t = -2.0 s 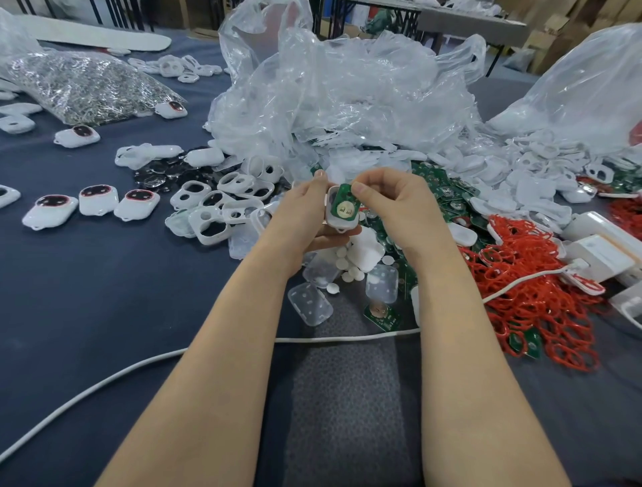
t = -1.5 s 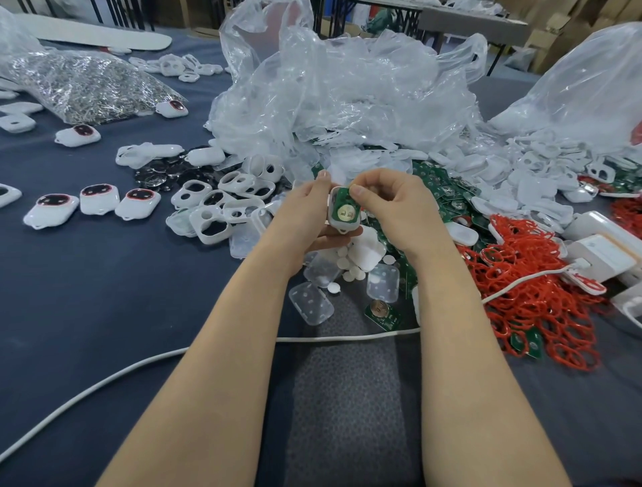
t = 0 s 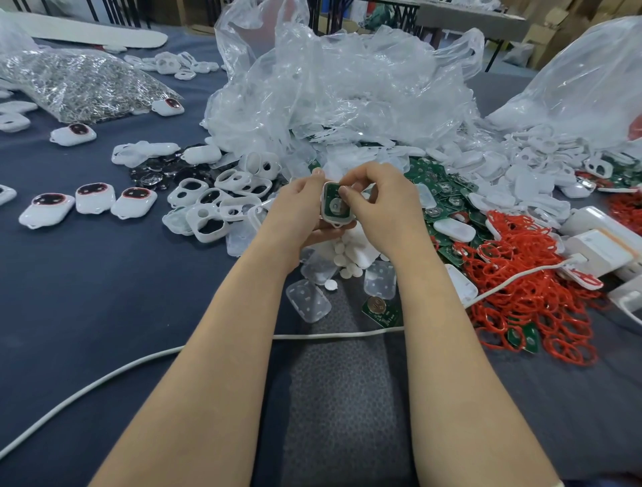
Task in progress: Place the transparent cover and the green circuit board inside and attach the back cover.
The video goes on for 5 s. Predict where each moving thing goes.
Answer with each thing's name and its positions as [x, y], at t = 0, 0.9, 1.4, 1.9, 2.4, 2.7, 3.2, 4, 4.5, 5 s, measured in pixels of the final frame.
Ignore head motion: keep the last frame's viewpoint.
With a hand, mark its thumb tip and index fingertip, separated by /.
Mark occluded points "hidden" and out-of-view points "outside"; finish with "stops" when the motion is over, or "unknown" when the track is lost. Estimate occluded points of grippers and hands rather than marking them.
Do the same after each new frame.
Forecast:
white plastic front shell: [336, 206] [335, 199] [336, 198] [329, 194] [330, 195] [331, 192] [333, 190] [332, 190] [336, 189] [342, 196]
green circuit board: [337, 202] [335, 197] [336, 195] [329, 191] [330, 190] [331, 189] [333, 188] [332, 186] [336, 185] [344, 184]
left hand: [320, 172]/[340, 186] [333, 190]/[337, 177] [327, 185]/[336, 182] [319, 184]/[328, 180] [333, 191]/[332, 181] [332, 195]/[331, 179] [334, 193]/[330, 173] [336, 190]/[335, 175] [337, 194]/[342, 174] [327, 173]/[343, 178]
right hand: [342, 187]/[340, 183] [337, 181]/[341, 183] [341, 178]/[343, 179] [347, 178]/[340, 171] [340, 182]/[338, 175] [344, 181]/[340, 176] [349, 180]/[345, 175] [352, 177]/[340, 170] [348, 179]/[347, 173] [354, 172]/[352, 166]

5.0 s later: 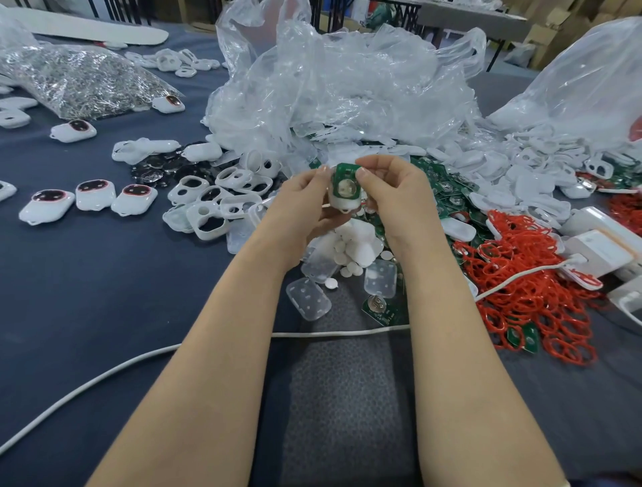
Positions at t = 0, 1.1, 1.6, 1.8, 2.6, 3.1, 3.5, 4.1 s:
white plastic front shell: [344, 195] [341, 192] [341, 192] [342, 193] [337, 188] [338, 188] [330, 185] [332, 182]
green circuit board: [346, 183] [344, 187] [342, 186] [344, 186] [336, 184] [337, 184] [329, 182] [331, 179]
left hand: [329, 171]/[345, 177] [324, 179]/[340, 171] [325, 178]/[340, 172] [325, 179]/[342, 172] [336, 188]/[337, 174] [337, 189]/[340, 175] [329, 185]/[328, 169] [324, 174]/[329, 166]
right hand: [356, 171]/[355, 165] [356, 172]/[352, 169] [358, 171]/[351, 167] [360, 169]/[353, 167] [340, 179]/[340, 177] [343, 179]/[342, 178] [344, 179]/[336, 173] [340, 182]/[336, 172]

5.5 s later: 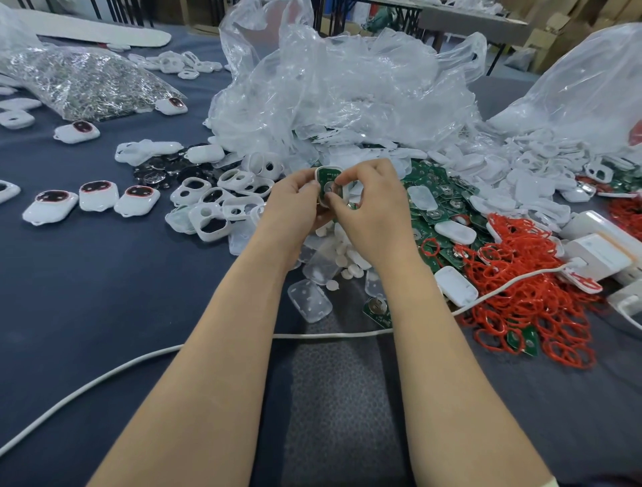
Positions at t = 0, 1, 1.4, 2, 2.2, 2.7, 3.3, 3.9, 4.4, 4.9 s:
white plastic front shell: [328, 187] [325, 186] [339, 189] [341, 189] [341, 190] [341, 190] [338, 191] [338, 192] [337, 195] [324, 193]
left hand: [315, 187]/[339, 173] [326, 183]/[325, 171] [342, 191]/[339, 173] [346, 193]/[340, 175] [343, 191]/[340, 175] [337, 180]/[340, 175] [337, 182]/[340, 177] [338, 189]/[338, 177] [324, 180]/[336, 181] [319, 188]/[330, 181]
right hand: [330, 190]/[337, 181] [339, 181]/[334, 179] [350, 170]/[348, 179] [349, 179]/[351, 177] [348, 179]/[350, 177] [350, 175]/[352, 175] [346, 178]/[347, 175] [348, 181]/[348, 177] [349, 176]/[350, 170] [328, 195]/[328, 182]

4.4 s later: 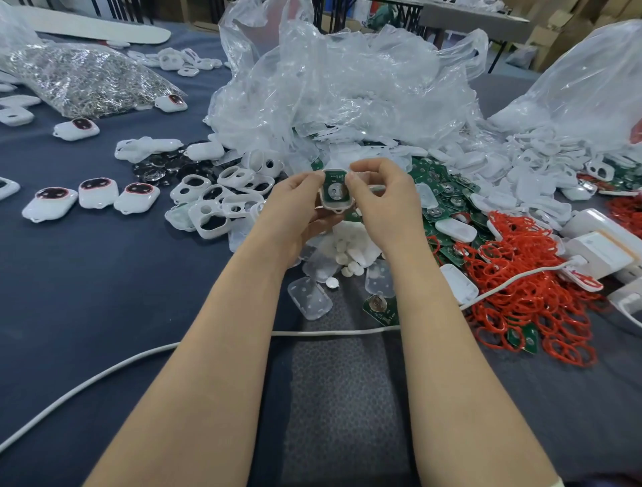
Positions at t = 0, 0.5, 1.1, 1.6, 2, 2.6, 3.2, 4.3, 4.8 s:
green circuit board: [336, 187] [326, 186] [379, 151] [366, 160] [344, 178] [337, 189] [335, 191] [333, 190] [325, 181]
left hand: [324, 177]/[335, 178] [318, 185]/[329, 178] [324, 180]/[326, 178] [328, 184]/[330, 176] [310, 168]/[334, 180] [308, 164]/[333, 180] [307, 164]/[332, 181] [324, 177]/[332, 179] [318, 180]/[327, 177]
right hand: [348, 173]/[350, 167] [328, 192]/[328, 179] [378, 156]/[386, 138] [368, 164]/[374, 144] [351, 176]/[340, 157] [344, 184]/[331, 167] [344, 184]/[327, 167] [342, 178]/[337, 160] [325, 187]/[331, 176]

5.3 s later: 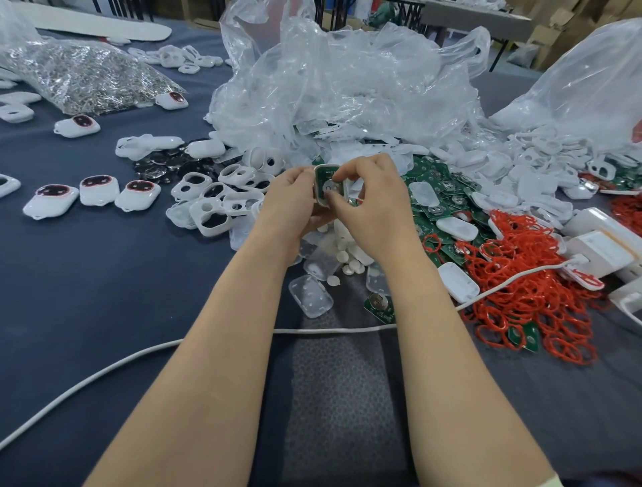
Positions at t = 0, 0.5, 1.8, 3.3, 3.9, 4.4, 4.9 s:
white plastic front shell: [327, 187] [327, 187] [319, 180] [320, 181] [289, 160] [319, 183] [325, 185]
green circuit board: [329, 185] [329, 185] [319, 177] [320, 178] [288, 156] [318, 180] [324, 182]
white back cover: [357, 248] [357, 248] [357, 248] [357, 248] [357, 248] [385, 206] [365, 172]
white plastic cover: [457, 229] [457, 229] [443, 219] [408, 182] [384, 203] hidden hidden
left hand: [311, 173]/[330, 172] [313, 175]/[330, 172] [309, 172]/[313, 168] [317, 176]/[317, 171] [285, 157]/[282, 149] [316, 178]/[316, 174] [321, 182]/[324, 176]
right hand: [328, 189]/[333, 179] [328, 192]/[328, 175] [432, 227]/[437, 203] [411, 181]/[405, 160] [360, 245]/[373, 237] [381, 193]/[390, 182] [372, 179]/[373, 159]

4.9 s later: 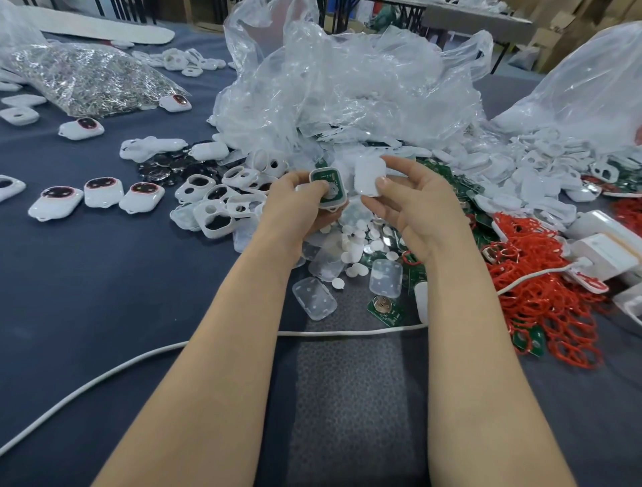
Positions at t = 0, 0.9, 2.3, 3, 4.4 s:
white plastic front shell: [328, 188] [330, 190] [348, 182] [350, 179] [350, 189]
white back cover: [369, 176] [348, 183] [351, 175] [351, 174] [356, 184]
left hand: [324, 185]/[327, 179] [312, 174]/[329, 178] [344, 180]/[342, 166] [369, 188]/[346, 155] [338, 182]/[338, 178]
right hand: [375, 182]/[376, 162] [358, 187]/[357, 176] [359, 170]/[357, 165] [369, 169]/[362, 162] [350, 179]/[346, 166]

